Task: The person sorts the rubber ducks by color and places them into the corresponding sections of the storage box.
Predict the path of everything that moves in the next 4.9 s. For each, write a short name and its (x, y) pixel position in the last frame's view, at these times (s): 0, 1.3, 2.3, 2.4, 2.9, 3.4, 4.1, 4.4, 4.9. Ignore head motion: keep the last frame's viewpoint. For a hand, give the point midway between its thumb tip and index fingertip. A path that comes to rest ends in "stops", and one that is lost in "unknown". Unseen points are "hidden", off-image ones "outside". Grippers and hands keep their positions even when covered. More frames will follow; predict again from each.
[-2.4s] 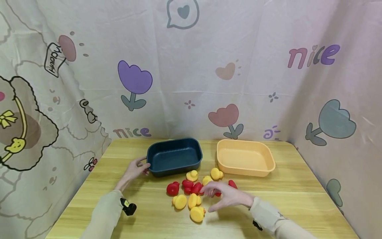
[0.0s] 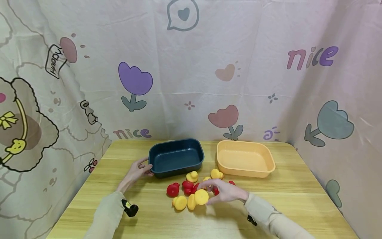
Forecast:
yellow rubber duck: (202, 197) (196, 161) (180, 148) (177, 148) (169, 152) (166, 157) stops
right hand: (197, 200) (192, 164) (174, 149) (172, 149) (165, 150) (172, 151) (204, 169) (207, 176) (206, 182)

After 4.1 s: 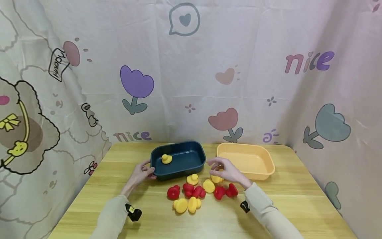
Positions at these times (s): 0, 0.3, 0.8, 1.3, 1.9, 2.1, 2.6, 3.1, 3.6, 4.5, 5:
yellow rubber duck: (209, 186) (209, 186) (209, 186) (209, 186) (208, 186) (208, 186) (208, 187) (208, 184) (208, 179) (204, 164) (201, 157)
right hand: (205, 170) (208, 178) (207, 184) (205, 186) (205, 187) (205, 187) (204, 187) (203, 182) (202, 179) (198, 163) (195, 156)

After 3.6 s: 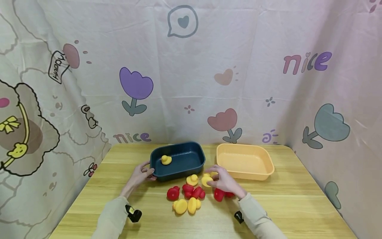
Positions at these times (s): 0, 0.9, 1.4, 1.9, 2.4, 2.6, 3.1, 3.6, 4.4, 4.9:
yellow rubber duck: (207, 180) (203, 165) (200, 158) (196, 150) (186, 149) (183, 151) (177, 157) (172, 161) (169, 167) (169, 167)
right hand: (202, 180) (198, 164) (194, 157) (190, 148) (180, 147) (176, 150) (171, 155) (165, 160) (179, 163) (207, 173)

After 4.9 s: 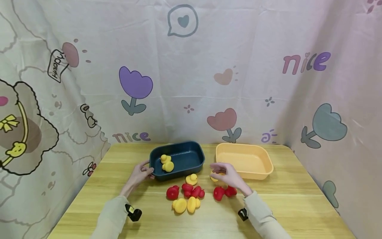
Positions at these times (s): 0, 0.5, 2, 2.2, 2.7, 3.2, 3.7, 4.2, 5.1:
yellow rubber duck: (215, 177) (216, 176) (210, 183) (209, 184) (207, 182) (206, 176) (204, 169) (198, 164) (192, 148)
right hand: (207, 172) (213, 180) (206, 183) (205, 184) (204, 181) (203, 174) (200, 169) (194, 163) (187, 147)

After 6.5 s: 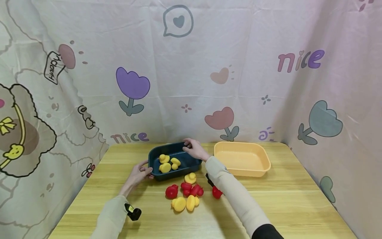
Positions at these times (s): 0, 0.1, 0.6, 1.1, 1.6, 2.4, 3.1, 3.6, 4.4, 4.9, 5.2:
yellow rubber duck: (192, 203) (192, 203) (192, 203) (192, 203) (192, 203) (192, 203) (192, 205) (192, 205) (191, 197) (191, 188) (191, 181)
right hand: (178, 146) (180, 147) (190, 163) (193, 187) (191, 203) (188, 205) (185, 208) (185, 207) (183, 198) (184, 189) (185, 182)

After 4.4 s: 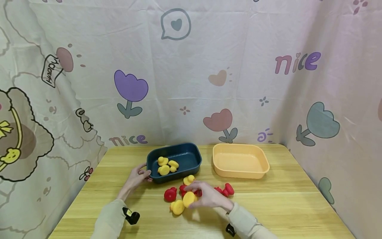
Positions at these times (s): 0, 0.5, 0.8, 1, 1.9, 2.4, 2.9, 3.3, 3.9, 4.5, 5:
yellow rubber duck: (190, 199) (190, 190) (190, 184) (190, 180) (192, 157) (190, 148) (188, 144) (187, 144) (183, 147) (175, 159) (175, 159)
right hand: (182, 201) (183, 191) (184, 184) (184, 181) (186, 155) (184, 147) (181, 143) (179, 144) (175, 148) (179, 147) (183, 165)

